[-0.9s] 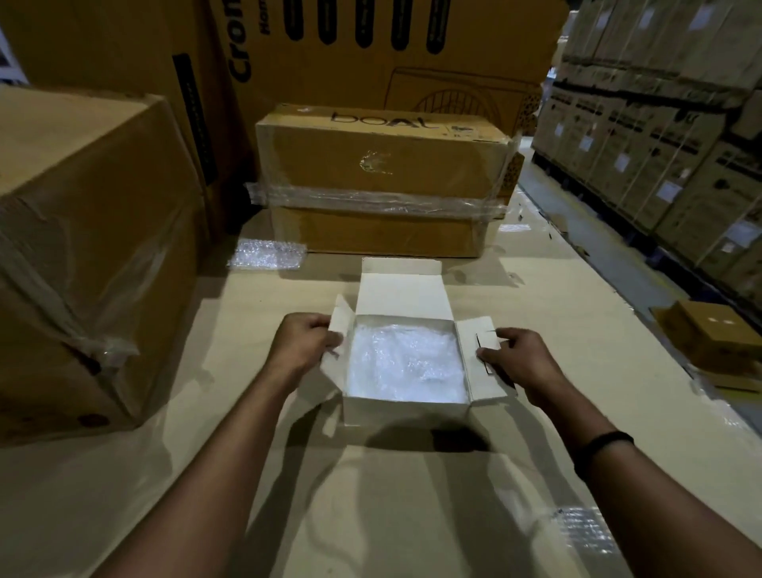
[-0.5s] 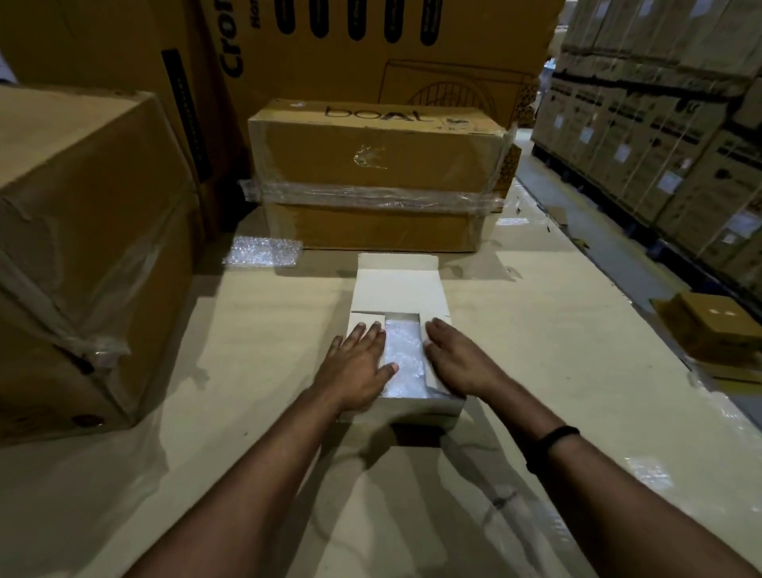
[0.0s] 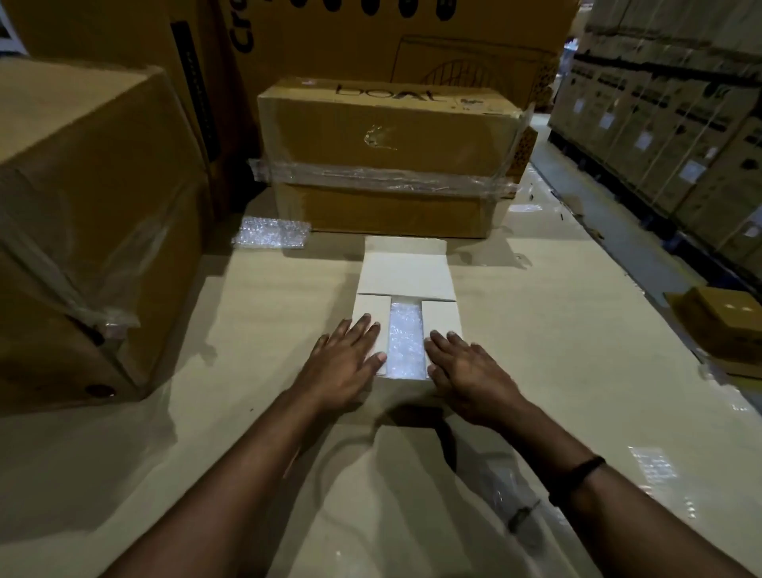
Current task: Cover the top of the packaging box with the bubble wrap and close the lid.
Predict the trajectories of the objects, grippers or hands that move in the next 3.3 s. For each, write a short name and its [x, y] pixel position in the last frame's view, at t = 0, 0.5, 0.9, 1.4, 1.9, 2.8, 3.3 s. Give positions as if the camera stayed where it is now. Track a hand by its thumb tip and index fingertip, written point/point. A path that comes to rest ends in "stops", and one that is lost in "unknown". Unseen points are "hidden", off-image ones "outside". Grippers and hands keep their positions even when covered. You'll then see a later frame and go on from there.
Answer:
left hand: [381, 350]/[377, 319] [378, 353]/[373, 323] [377, 353]/[373, 323] [369, 331]/[356, 298] [354, 355]/[354, 337] [387, 334]/[379, 306] [388, 375]/[373, 331]
right hand: [430, 363]/[426, 340] [424, 324]/[417, 310] [428, 255]/[445, 258] [448, 237]/[449, 228] [440, 371]/[439, 337] [422, 330]/[432, 303] [421, 379]/[428, 333]

